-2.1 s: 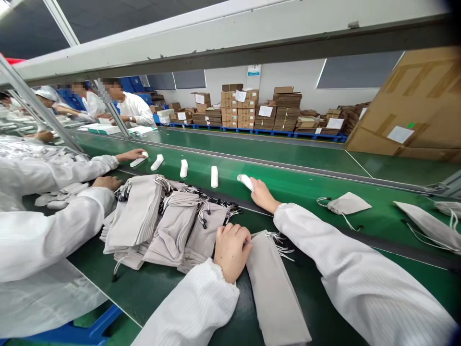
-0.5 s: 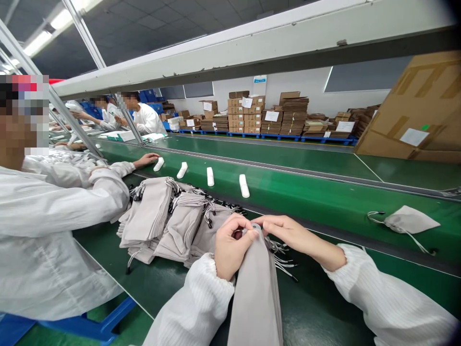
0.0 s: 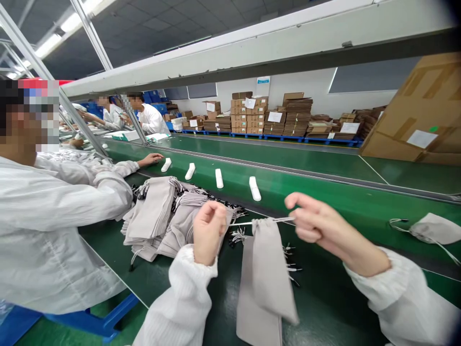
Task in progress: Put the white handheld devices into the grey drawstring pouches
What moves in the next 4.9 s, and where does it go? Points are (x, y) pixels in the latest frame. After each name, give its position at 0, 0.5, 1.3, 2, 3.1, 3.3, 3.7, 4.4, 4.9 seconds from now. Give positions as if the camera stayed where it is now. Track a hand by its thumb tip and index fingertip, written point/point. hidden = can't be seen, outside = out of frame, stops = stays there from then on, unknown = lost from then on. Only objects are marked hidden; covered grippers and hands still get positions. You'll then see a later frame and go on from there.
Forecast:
white handheld device: (254, 188) (254, 188) (277, 188) hidden hidden hidden hidden hidden hidden
white handheld device: (219, 178) (219, 178) (219, 178) (219, 178) hidden hidden (275, 215) hidden hidden
grey drawstring pouch: (272, 269) (320, 207) (438, 205) stops
grey drawstring pouch: (252, 309) (252, 309) (260, 280) (254, 274) hidden hidden hidden hidden (408, 208)
grey drawstring pouch: hidden hidden hidden hidden (261, 256) (261, 256) (263, 276) (257, 276) (260, 252)
left hand: (231, 209)/(227, 217) (252, 244)/(258, 241) (255, 241)/(252, 243) (239, 218)/(231, 222) (262, 246)/(260, 245) (262, 246)/(259, 247) (277, 250)/(266, 250) (245, 236)/(248, 237) (215, 214)/(213, 223)
right hand: (287, 217)/(284, 216) (309, 170)/(316, 155) (276, 191)/(276, 173) (272, 233)/(277, 247) unknown

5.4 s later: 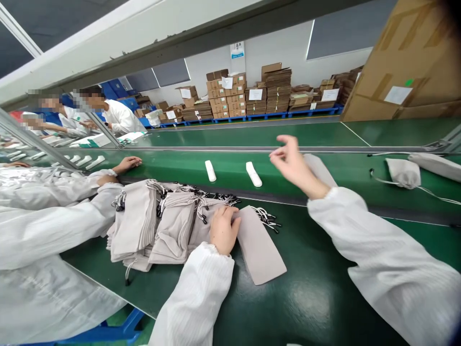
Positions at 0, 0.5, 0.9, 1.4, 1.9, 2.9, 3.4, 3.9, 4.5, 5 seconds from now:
white handheld device: (254, 174) (251, 171) (258, 187) hidden hidden hidden hidden hidden hidden hidden
white handheld device: (210, 171) (210, 171) (210, 171) (210, 171) (210, 171) (260, 190) hidden hidden hidden hidden
grey drawstring pouch: (319, 170) (333, 168) stops
grey drawstring pouch: (259, 245) (261, 247) (268, 254) (252, 265) (317, 195) (346, 162) (346, 162) (346, 162) hidden hidden
grey drawstring pouch: hidden hidden hidden (278, 274) (278, 274) (266, 262) (255, 266) (289, 215) (327, 157) (327, 157)
grey drawstring pouch: hidden hidden hidden hidden hidden hidden hidden (274, 225) (276, 259) (276, 259)
left hand: (237, 219)/(240, 214) (235, 220)/(236, 221) (253, 226)/(247, 228) (229, 212)/(224, 220) (244, 220)/(246, 218) (256, 225)/(250, 229) (220, 208)/(215, 216) (268, 248)/(275, 237) (270, 248)/(270, 247) (272, 258)/(271, 254)
right hand: (273, 158)/(277, 142) (260, 178)/(256, 167) (253, 189)/(267, 152) (275, 222)/(279, 234) (284, 148)/(276, 139) (255, 195)/(266, 159) (293, 221)/(284, 228) (309, 136)/(310, 115) (260, 226)/(260, 219) (260, 229)/(256, 222)

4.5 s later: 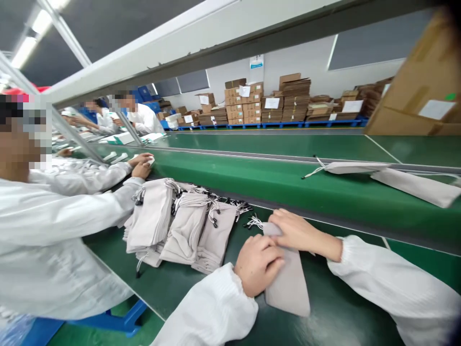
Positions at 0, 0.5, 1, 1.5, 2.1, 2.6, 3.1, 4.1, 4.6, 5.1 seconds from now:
left hand: (282, 261)/(282, 260) (283, 272)/(282, 268) (280, 268)/(282, 268) (281, 269)/(283, 268) (281, 269)/(283, 268) (282, 269)/(284, 268) (282, 269)/(284, 268) (283, 267)/(285, 267) (283, 267)/(284, 266) (266, 252)/(267, 249)

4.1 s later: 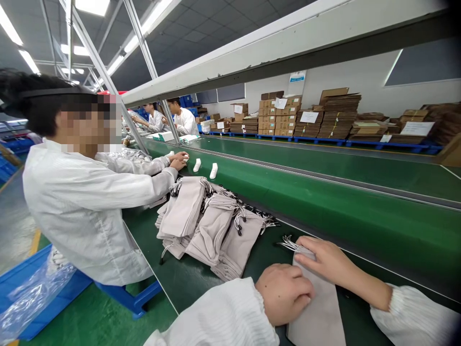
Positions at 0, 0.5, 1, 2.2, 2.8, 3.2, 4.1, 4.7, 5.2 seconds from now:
white handheld device: (213, 170) (213, 170) (213, 170) (213, 170) (213, 170) (213, 170) (213, 170) (283, 189) (314, 194)
grey drawstring pouch: (318, 308) (318, 308) (318, 308) (317, 319) (317, 318) (318, 316) (316, 315) (314, 306) (321, 309)
left hand: (310, 299)/(312, 299) (309, 299)/(311, 299) (291, 275)/(292, 272) (290, 262)/(299, 251) (290, 268)/(301, 256) (289, 269)/(301, 256) (294, 263)/(301, 255) (295, 253)/(299, 261) (299, 257)/(295, 262)
right hand: (297, 253)/(298, 253) (297, 253)/(297, 253) (297, 254)/(297, 253) (294, 261)/(294, 258) (295, 262)/(295, 259) (294, 262)/(294, 259) (294, 262)/(294, 258) (279, 198)/(282, 192) (300, 206)/(300, 187)

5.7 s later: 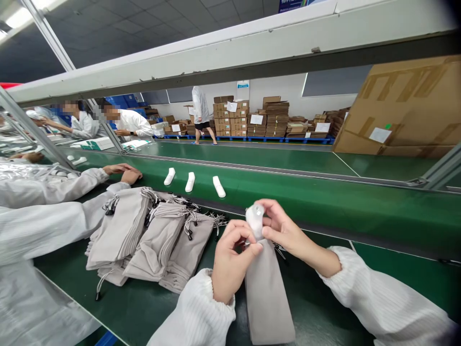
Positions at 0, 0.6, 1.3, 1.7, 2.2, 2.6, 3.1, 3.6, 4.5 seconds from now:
white handheld device: (219, 186) (219, 186) (234, 187) (256, 194) (257, 239) hidden hidden hidden hidden
white handheld device: (190, 182) (190, 182) (190, 182) (190, 182) (190, 182) (190, 182) (190, 182) (236, 189) (270, 209)
grey drawstring pouch: (267, 291) (285, 250) (418, 207) stops
grey drawstring pouch: hidden (264, 286) (264, 286) (266, 282) (256, 289) (258, 281) (311, 194) (378, 213) (378, 213)
grey drawstring pouch: hidden hidden hidden hidden hidden hidden (271, 264) (271, 264) (272, 283)
left hand: (258, 243)/(253, 247) (237, 226)/(240, 226) (244, 239)/(247, 244) (248, 244)/(251, 251) (260, 246)/(253, 248) (226, 221)/(220, 224) (258, 234)/(259, 222) (256, 233)/(257, 235) (259, 238)/(259, 240)
right hand: (262, 229)/(257, 205) (327, 201)/(322, 217) (237, 194)/(238, 188) (250, 201)/(260, 176) (265, 236)/(253, 237) (308, 258)/(319, 279) (273, 182)/(269, 172) (243, 195)/(240, 188) (269, 210)/(277, 190)

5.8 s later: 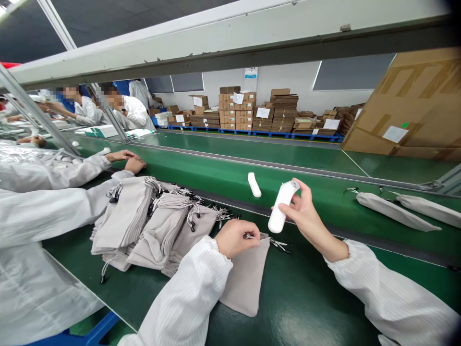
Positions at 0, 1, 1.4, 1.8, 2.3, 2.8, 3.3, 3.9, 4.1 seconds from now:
white handheld device: (254, 185) (254, 185) (254, 185) (254, 185) (254, 185) (296, 189) hidden hidden hidden
grey drawstring pouch: (246, 274) (256, 268) (252, 279) (273, 255) (343, 183) stops
grey drawstring pouch: hidden (276, 300) (276, 300) (276, 300) (276, 300) (272, 267) (256, 261) (324, 228) hidden
left hand: (259, 244)/(260, 244) (257, 220)/(257, 223) (252, 211)/(246, 218) (249, 210)/(252, 210) (248, 230)/(256, 225) (255, 228)/(256, 231) (261, 221)/(255, 221) (267, 231)/(271, 227) (275, 252)/(283, 252)
right hand: (279, 204)/(293, 180) (266, 224)/(260, 219) (267, 235)/(268, 242) (330, 218)/(337, 240) (302, 184)/(303, 178) (290, 194)/(301, 171) (265, 212)/(256, 217) (338, 182)/(327, 192) (332, 182)/(321, 169)

